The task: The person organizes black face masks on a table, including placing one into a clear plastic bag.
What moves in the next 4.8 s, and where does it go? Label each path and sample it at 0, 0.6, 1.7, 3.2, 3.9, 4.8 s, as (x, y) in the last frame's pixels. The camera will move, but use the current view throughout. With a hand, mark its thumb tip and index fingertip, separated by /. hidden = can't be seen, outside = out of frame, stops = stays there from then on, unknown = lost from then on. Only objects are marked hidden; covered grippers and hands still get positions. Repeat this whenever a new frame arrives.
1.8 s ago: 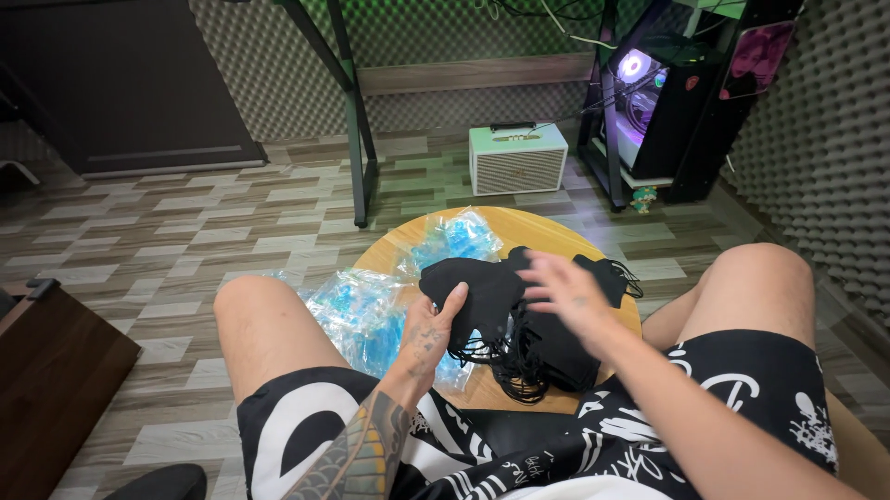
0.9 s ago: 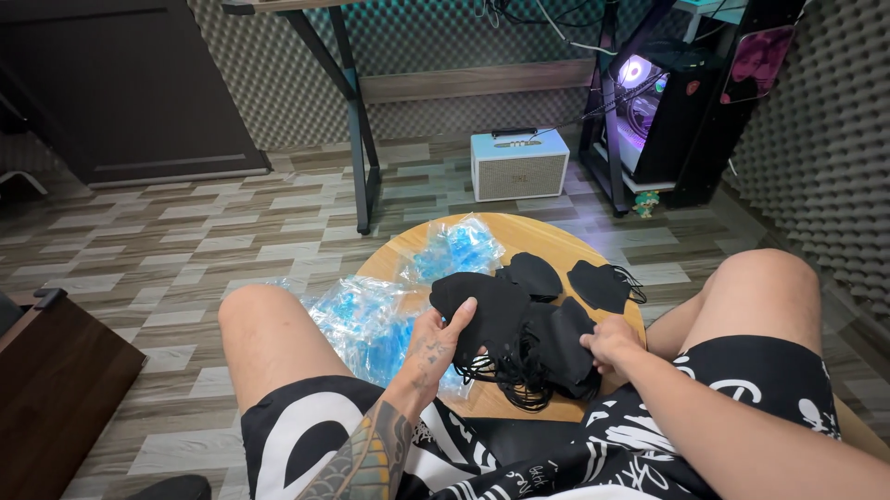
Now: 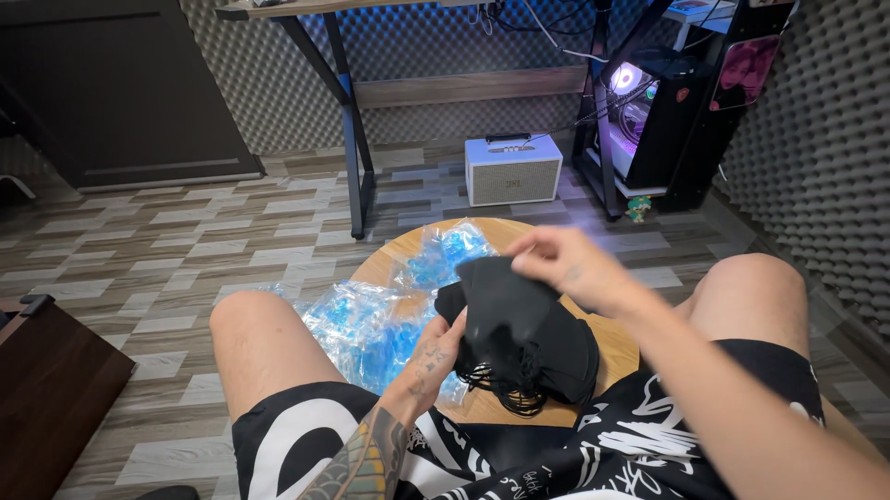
stack of black face masks: (470, 317) (482, 322) (480, 314) (479, 315) (493, 299) (476, 290)
black face mask: (503, 299) (485, 316) hidden hidden hidden hidden
black face mask: (567, 357) (567, 357) (560, 345) (497, 310) (495, 294) hidden
black face mask: hidden hidden hidden (566, 366) (566, 366) (557, 349)
left hand: (464, 309)/(470, 321) (486, 295)/(469, 290) (470, 327)/(465, 329) (479, 274)/(470, 300) (504, 283)/(484, 283) (476, 294)/(466, 287)
right hand: (515, 261)/(509, 248) (494, 287)/(477, 273) (564, 351)/(599, 334) (519, 292)/(512, 279) (517, 286)/(516, 272) (575, 351)/(596, 346)

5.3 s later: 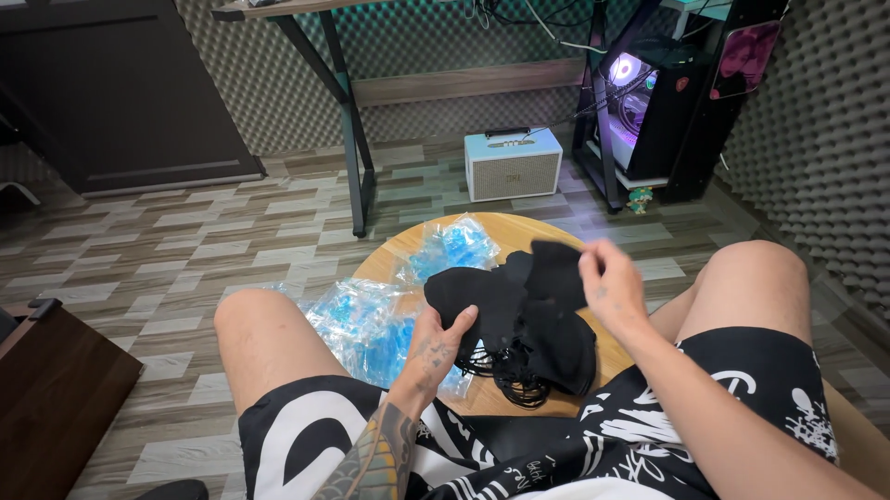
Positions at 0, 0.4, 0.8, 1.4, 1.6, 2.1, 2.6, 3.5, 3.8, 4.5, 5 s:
stack of black face masks: (474, 304) (480, 312) (484, 316) (480, 310) (480, 309) (474, 312) (476, 313) (465, 307) (488, 320) (469, 313) (472, 315)
black face mask: (555, 279) (495, 303) (486, 311) hidden hidden hidden hidden hidden hidden hidden hidden
black face mask: (566, 353) (566, 353) (566, 353) (566, 353) (566, 353) (568, 337) (568, 328) (519, 298) (491, 314) hidden hidden
black face mask: hidden hidden hidden hidden hidden hidden hidden (566, 357) (566, 357) (566, 357) (560, 331)
left hand: (481, 301)/(467, 296) (476, 306)/(463, 313) (450, 283)/(474, 294) (492, 289)/(486, 299) (490, 299)/(481, 309) (482, 301)/(473, 310) (483, 302)/(475, 311) (473, 304)/(464, 320) (468, 258)/(470, 295) (475, 290)/(461, 302) (478, 291)/(458, 300)
right hand: (587, 257)/(578, 255) (511, 265)/(499, 256) (495, 290)/(494, 272) (488, 279)/(472, 259) (507, 270)/(500, 263) (571, 344)/(600, 342) (587, 325)/(597, 324) (524, 263)/(524, 251) (497, 290)/(499, 274) (572, 326)/(589, 323) (584, 335)/(602, 336)

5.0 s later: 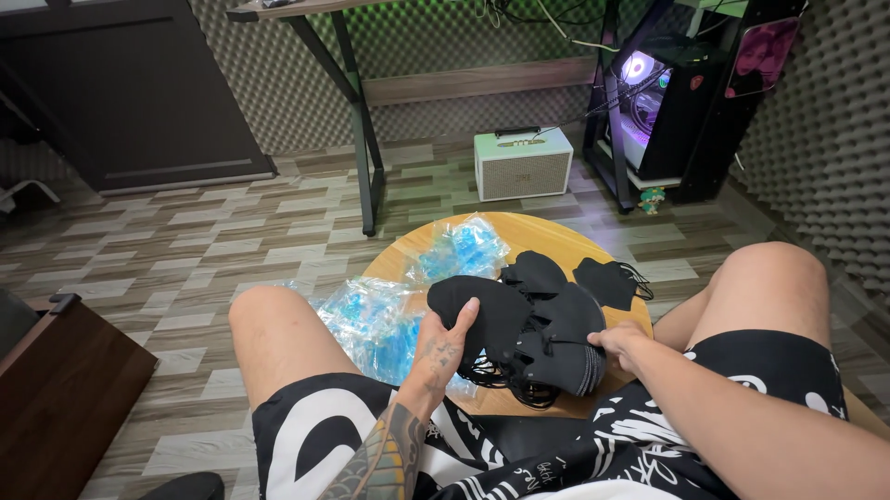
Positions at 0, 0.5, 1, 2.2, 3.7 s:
stack of black face masks: (480, 314) (479, 315) (489, 313) (527, 262) (590, 293)
black face mask: (569, 331) (570, 257) (505, 300) hidden hidden
left hand: (486, 290)/(466, 299) (479, 291)/(463, 300) (451, 259)/(455, 293) (517, 185)/(519, 180) (438, 367)/(420, 341)
right hand: (592, 336)/(611, 337) (601, 264)/(606, 260) (531, 290)/(540, 284) (520, 229)/(509, 245) (579, 274)/(593, 278)

